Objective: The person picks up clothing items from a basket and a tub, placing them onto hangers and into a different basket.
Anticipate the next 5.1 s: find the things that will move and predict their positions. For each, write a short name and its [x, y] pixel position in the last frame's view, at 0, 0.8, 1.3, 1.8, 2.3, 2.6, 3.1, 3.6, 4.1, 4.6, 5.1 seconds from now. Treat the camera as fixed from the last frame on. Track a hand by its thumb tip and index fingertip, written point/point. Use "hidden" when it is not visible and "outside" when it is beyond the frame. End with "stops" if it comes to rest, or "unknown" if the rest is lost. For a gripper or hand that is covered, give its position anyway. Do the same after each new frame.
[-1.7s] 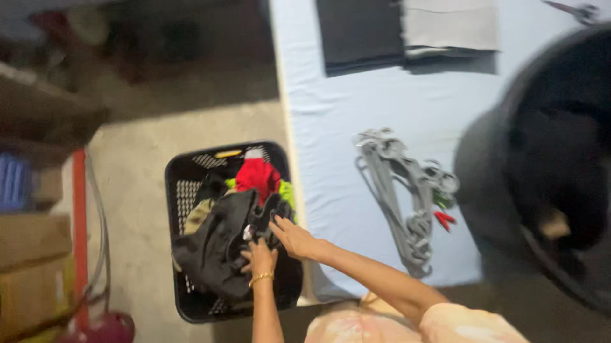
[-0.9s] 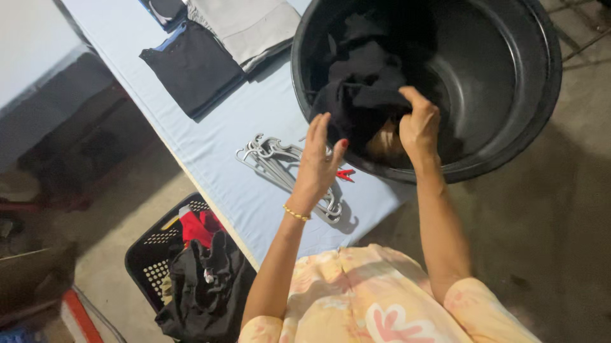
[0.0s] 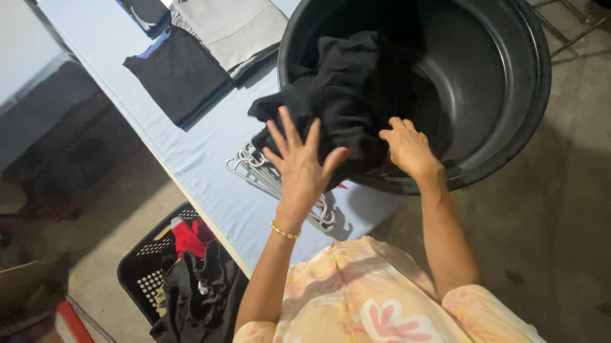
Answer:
black collared shirt: [334, 100] [326, 126] [263, 150] [212, 181] [208, 252] [232, 251] [229, 226] [239, 210] [243, 214] [239, 227] [227, 198]
gray plastic hanger: hidden [311, 84] [199, 150] [149, 220] [155, 255] [204, 220] [244, 175] [244, 164] [243, 180] [233, 214] [191, 241]
left hand: [347, 154]/[317, 120] [256, 135]/[259, 137] [205, 212]/[205, 205] [177, 271]/[178, 258] [157, 299]/[158, 296] [198, 258]/[200, 254] [195, 232]/[197, 234] [261, 219]/[272, 230] [221, 231]/[207, 229] [235, 239]/[240, 232] [194, 254]/[198, 248]
right hand: [392, 148]/[380, 131] [394, 106]/[407, 60] [308, 129]/[310, 46] [266, 181]/[253, 112] [236, 274]/[222, 261] [258, 208]/[260, 204] [269, 190]/[264, 186] [268, 173]/[263, 170] [268, 177]/[265, 165] [257, 181]/[249, 171] [249, 233]/[256, 233]

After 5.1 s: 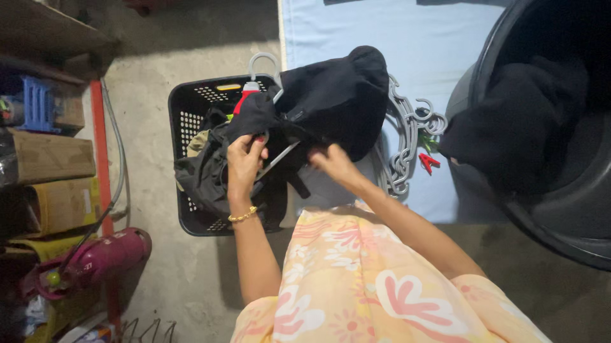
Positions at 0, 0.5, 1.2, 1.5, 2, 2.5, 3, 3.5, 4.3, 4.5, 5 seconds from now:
black collared shirt: [320, 110] [310, 115] [321, 111] [317, 106] [303, 116] [315, 113] [314, 121] [291, 133] [221, 164] stops
gray plastic hanger: [272, 124] [301, 168] [335, 159] [331, 172] [333, 150] [390, 126] [387, 128] [377, 121] hidden hidden hidden
left hand: [263, 137]/[267, 134] [251, 175]/[258, 176] [333, 132]/[328, 124] [265, 107]/[260, 106] [256, 121]/[246, 117] [320, 144]/[294, 107] [292, 155]/[293, 141] [260, 161]/[258, 159] [255, 165]/[239, 149] [270, 144]/[254, 132] [471, 163]/[517, 133]
right hand: [312, 156]/[314, 159] [345, 154]/[336, 148] [360, 163]/[355, 147] [362, 173]/[350, 156] [377, 158]/[371, 140] [414, 149]/[420, 139] [405, 141]/[417, 135] [322, 164]/[337, 122] [379, 124]/[386, 101] [473, 145]/[517, 114] [527, 169]/[541, 161]

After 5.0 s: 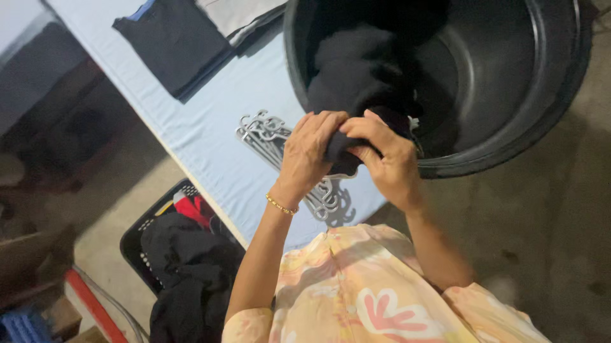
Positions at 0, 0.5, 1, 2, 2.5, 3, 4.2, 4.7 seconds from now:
black shorts with white stripes: [358, 95] [360, 98] [335, 125] [313, 117] [283, 166] [129, 293] [184, 226] [185, 229]
gray plastic hanger: hidden hidden [321, 39] [294, 84] [272, 146] [93, 289] [248, 175] [252, 168]
tan garment: hidden [388, 140] [352, 71] [416, 128] stops
left hand: [337, 150]/[343, 111] [324, 107]/[323, 98] [327, 139]/[307, 74] [280, 141]/[279, 119] [236, 241]/[222, 216] outside [275, 222]/[273, 206] [216, 218]/[191, 212]
right hand: [356, 140]/[354, 132] [438, 106]/[424, 94] [339, 129]/[322, 105] [441, 108]/[433, 75] [319, 97]/[309, 57] [223, 245]/[212, 219] [245, 179]/[255, 180] [248, 148]/[252, 150]

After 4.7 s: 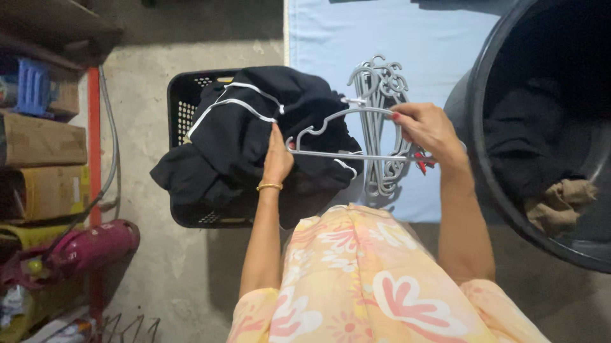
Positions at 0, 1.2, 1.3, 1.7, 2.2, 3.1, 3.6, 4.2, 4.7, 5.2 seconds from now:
black shorts with white stripes: [272, 133] [292, 128] [292, 128] [292, 128] [259, 136] [257, 144] stops
gray plastic hanger: [363, 129] [349, 146] [397, 135] [396, 126] [396, 126] hidden hidden hidden hidden hidden
plain black garment: [530, 138] [530, 138] [530, 138] [530, 138] [530, 138] [530, 138] [530, 138] [530, 138] [523, 142] [606, 98]
tan garment: [560, 205] [560, 205] [560, 205] [560, 205] [560, 205] [560, 205] [551, 218] [540, 233] [552, 209] outside
left hand: [289, 142]/[273, 121] [324, 118]/[330, 114] [326, 123]/[331, 119] [326, 170]/[293, 146] [256, 168]/[247, 147] [271, 156]/[251, 154] [566, 182]/[562, 161] [522, 133]/[531, 135] [496, 186]/[484, 160] [552, 170]/[559, 142]
right hand: [395, 113]/[391, 116] [396, 150]/[387, 152] [412, 144]/[403, 144] [392, 147]/[410, 129] [303, 166]/[289, 149] [475, 158]/[479, 141] [557, 239]/[567, 212] [560, 218]/[555, 216] [519, 210]/[516, 195] [605, 195]/outside

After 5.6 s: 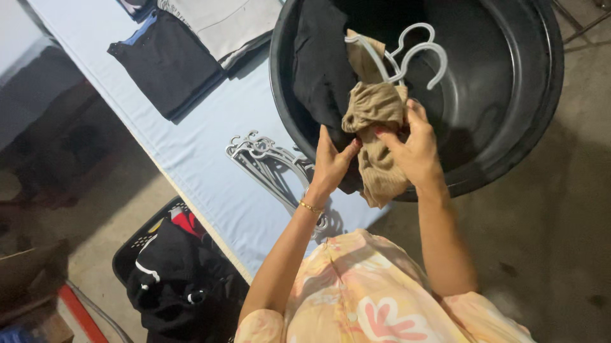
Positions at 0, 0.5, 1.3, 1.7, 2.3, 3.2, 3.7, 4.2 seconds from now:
plain black garment: [320, 71] [295, 95] [312, 110] [327, 113] [278, 153] [295, 162] [305, 161] [301, 163]
gray plastic hanger: [393, 76] [339, 106] [348, 120] [290, 130] [234, 155] [254, 162] [281, 161] [235, 164]
tan garment: [377, 133] [368, 134] [377, 127] [377, 127] [377, 127] [377, 127] [354, 122] [380, 117]
left hand: [361, 140]/[343, 113] [330, 97]/[341, 97] [328, 89]/[342, 97] [317, 150]/[307, 134] [242, 181]/[245, 163] [282, 180]/[271, 166] [322, 192]/[292, 167] [269, 195]/[261, 173]
right hand: [382, 129]/[390, 105] [396, 136]/[381, 119] [392, 160]/[385, 127] [320, 181]/[310, 164] [316, 185]/[306, 116] [336, 202]/[311, 169] [330, 142]/[316, 132] [401, 78]/[411, 27]

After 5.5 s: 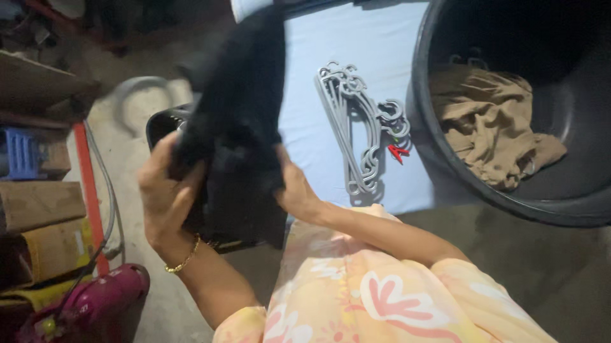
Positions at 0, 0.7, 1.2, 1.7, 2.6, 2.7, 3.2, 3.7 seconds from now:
plain black garment: [239, 138] [297, 175] [310, 177] [315, 181] [306, 161] [292, 136] [288, 142] [283, 145]
gray plastic hanger: [177, 129] [324, 126] [335, 156] [347, 154] [347, 137] [340, 124] [331, 120] [329, 127]
left hand: [202, 161]/[190, 134] [287, 132]/[278, 105] [283, 136]/[274, 125] [268, 137]/[266, 128] [260, 137]/[249, 132] [296, 145]/[285, 132] [338, 156]/[333, 146] [341, 161]/[341, 153]
right hand: [275, 189]/[273, 148] [333, 145]/[331, 137] [340, 168]/[340, 164] [357, 164]/[355, 162] [353, 148]/[348, 146] [347, 137]/[344, 132] [333, 130]/[332, 127] [327, 131]/[329, 132]

